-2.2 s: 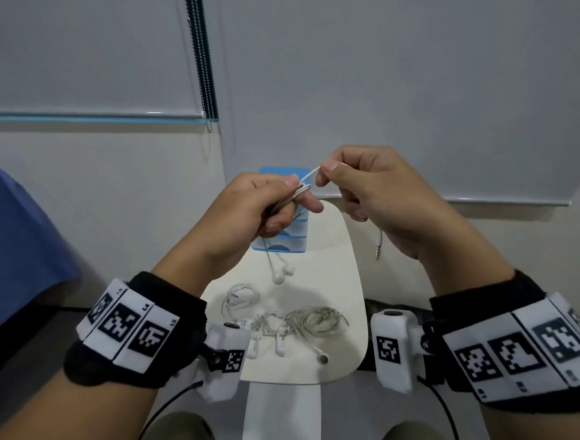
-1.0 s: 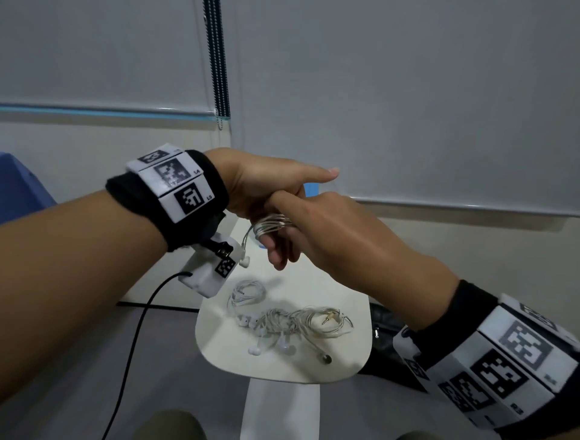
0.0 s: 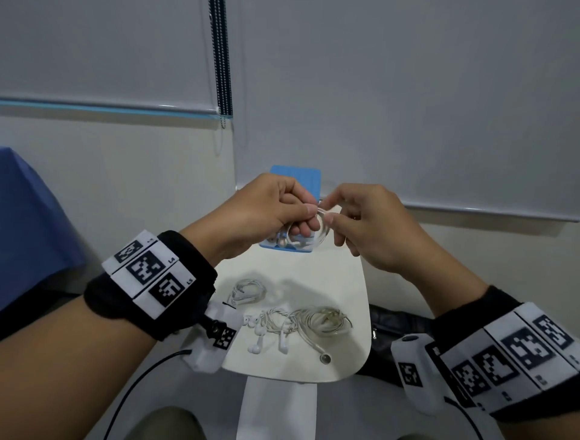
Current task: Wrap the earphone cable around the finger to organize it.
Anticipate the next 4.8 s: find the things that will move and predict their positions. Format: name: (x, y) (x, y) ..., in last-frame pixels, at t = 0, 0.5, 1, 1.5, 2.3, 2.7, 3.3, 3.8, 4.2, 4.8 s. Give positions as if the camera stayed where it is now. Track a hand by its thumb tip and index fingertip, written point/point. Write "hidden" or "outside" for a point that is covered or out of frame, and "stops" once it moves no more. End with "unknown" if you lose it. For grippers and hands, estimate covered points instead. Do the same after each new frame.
white wired earphones: (306, 229) (304, 234) (309, 218) (309, 224) (307, 219) (301, 225) (289, 238) (296, 228) (289, 218) (294, 221)
left hand: (310, 209)/(310, 210) (313, 207)/(309, 212) (306, 188)/(307, 193) (309, 194)/(306, 202) (299, 198)/(306, 200) (301, 197)/(304, 207) (300, 221)/(295, 234) (299, 213)/(301, 217) (295, 207)/(300, 210) (302, 200)/(301, 211)
right hand: (326, 213)/(325, 215) (322, 204)/(322, 208) (321, 195)/(313, 201) (314, 208)/(312, 198) (301, 211)/(314, 183) (304, 231)/(302, 206) (331, 220)/(304, 220) (321, 214)/(319, 217) (310, 212)/(320, 217) (333, 194)/(331, 198)

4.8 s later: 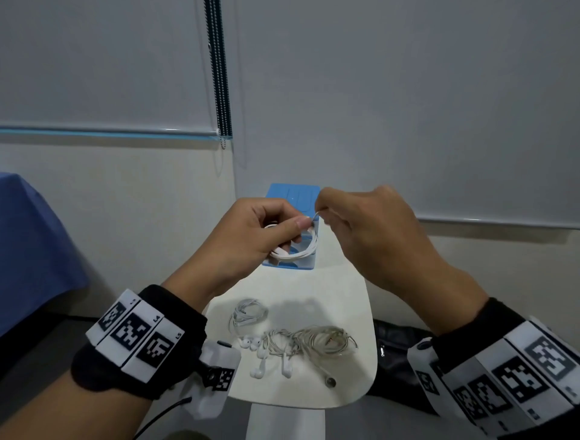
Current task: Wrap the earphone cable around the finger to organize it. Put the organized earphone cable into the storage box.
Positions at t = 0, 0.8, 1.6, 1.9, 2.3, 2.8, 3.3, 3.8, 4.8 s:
white wired earphones: (294, 243) (306, 216) (313, 241) (303, 274) (316, 287) (317, 307) stops
translucent plastic drawer: hidden hidden hidden (291, 225) (291, 225) (291, 225) (291, 225) (286, 227) (291, 252)
left hand: (302, 221)/(301, 232) (314, 195)/(316, 193) (312, 218)/(320, 225) (310, 249)/(317, 255) (307, 276)/(314, 272) (310, 300)/(306, 298) (289, 249)/(289, 255) (287, 223)/(292, 230) (264, 234)/(271, 206)
right hand: (332, 214)/(331, 218) (317, 208)/(318, 200) (334, 239)/(320, 223) (318, 271)/(318, 257) (323, 287)/(325, 278) (323, 309)/(327, 300) (326, 239)/(326, 236) (314, 215)/(300, 210) (313, 214)/(303, 208)

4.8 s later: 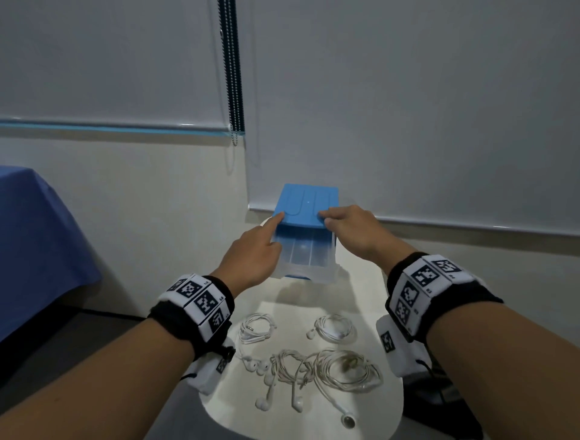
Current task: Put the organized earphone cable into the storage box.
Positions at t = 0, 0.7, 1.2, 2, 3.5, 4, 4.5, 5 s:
white wired earphones: (333, 328) (332, 334) (357, 218) (305, 248) (315, 236) (315, 236) (315, 236) hidden
off-white wired earphones, large coil: (345, 371) (345, 371) (345, 371) (345, 371) (345, 371) (333, 370) (335, 336) (300, 220)
translucent plastic drawer: (304, 263) (301, 275) stops
right hand: (330, 220)/(318, 212) (339, 318)/(336, 314) (374, 210)/(377, 212) (326, 262)/(319, 259) (346, 341)/(344, 344) (333, 345)/(331, 344) (339, 309)/(351, 313) (318, 202)/(321, 211)

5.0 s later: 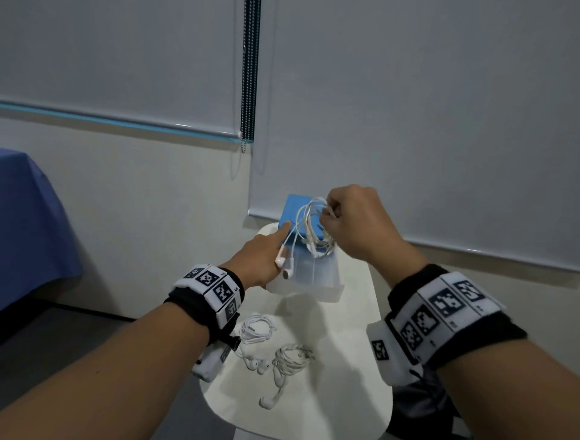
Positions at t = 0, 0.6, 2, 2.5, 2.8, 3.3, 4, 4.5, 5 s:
off-white wired earphones, large coil: (314, 230) (295, 265) hidden hidden hidden hidden hidden hidden hidden
off-white wired earphones, small bundle: (290, 361) (290, 361) (290, 361) (290, 361) (290, 361) (290, 361) (290, 361) (292, 371) (309, 245)
translucent plastic drawer: (306, 283) (306, 283) (307, 242) stops
translucent plastic drawer: hidden hidden (305, 262) (308, 259) (310, 261) (307, 267) (300, 280) (305, 288) (305, 288)
left hand: (281, 257)/(296, 224) (281, 242)/(289, 218) (289, 234)/(286, 214) (302, 243)/(295, 234) (300, 239)/(293, 231) (297, 243)/(293, 243) (283, 263)/(288, 212) (282, 265)/(295, 219) (281, 270)/(297, 221)
right hand: (329, 215)/(332, 223) (312, 264)/(316, 248) (321, 246)/(322, 221) (325, 246)/(323, 221) (318, 244)/(322, 222) (316, 242)/(324, 226) (315, 264)/(317, 271) (306, 354)/(306, 345) (329, 239)/(329, 240)

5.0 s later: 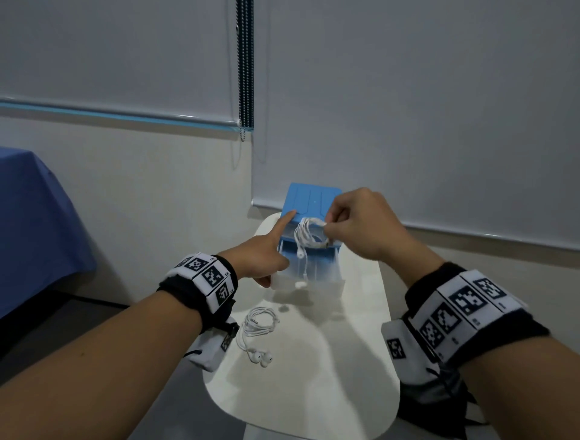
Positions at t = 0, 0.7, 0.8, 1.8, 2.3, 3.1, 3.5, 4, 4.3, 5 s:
off-white wired earphones, small bundle: (311, 235) (309, 265) (306, 262) hidden hidden hidden hidden hidden hidden hidden
white wired earphones: (259, 322) (259, 322) (259, 322) (259, 322) (259, 322) (259, 322) (259, 322) (252, 333) (240, 344) (314, 256)
translucent plastic drawer: (308, 283) (308, 283) (308, 283) (308, 250) stops
translucent plastic drawer: (323, 258) (323, 258) (323, 258) (323, 258) (317, 266) (313, 289) (310, 308) (302, 305) stops
left hand: (283, 262)/(298, 211) (282, 259)/(299, 211) (285, 256)/(298, 210) (284, 224)/(286, 210) (299, 245)/(291, 249) (289, 283)/(295, 289) (286, 301)/(287, 307) (248, 322)/(240, 320) (240, 323)/(235, 315) (309, 252)/(305, 251)
right hand: (330, 228)/(330, 230) (318, 253)/(329, 256) (302, 266)/(319, 262) (317, 248)/(323, 205) (318, 246)/(322, 205) (324, 240)/(324, 207) (322, 238)/(323, 207) (321, 239)/(323, 206) stops

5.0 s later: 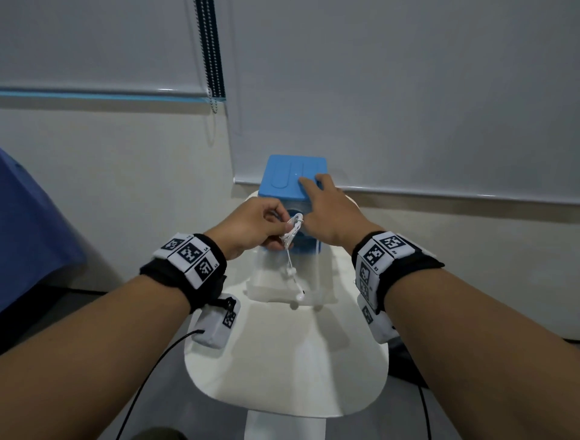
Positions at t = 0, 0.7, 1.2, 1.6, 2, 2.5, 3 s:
white wired earphones: (292, 230) (290, 219) (274, 256) (274, 256) (274, 256) hidden hidden
translucent plastic drawer: (286, 285) (286, 285) (286, 285) (276, 280) (284, 263) (287, 245) (287, 245)
left hand: (289, 227)/(285, 226) (284, 216)/(280, 216) (284, 215)/(272, 228) (278, 196)/(281, 178) (271, 199)/(282, 178) (265, 201)/(280, 179) (264, 197)/(279, 177)
right hand: (303, 216)/(303, 179) (308, 218)/(303, 178) (311, 220)/(302, 178) (302, 259)/(334, 187) (302, 280)/(334, 216) (309, 242)/(314, 232) (311, 197)/(312, 194)

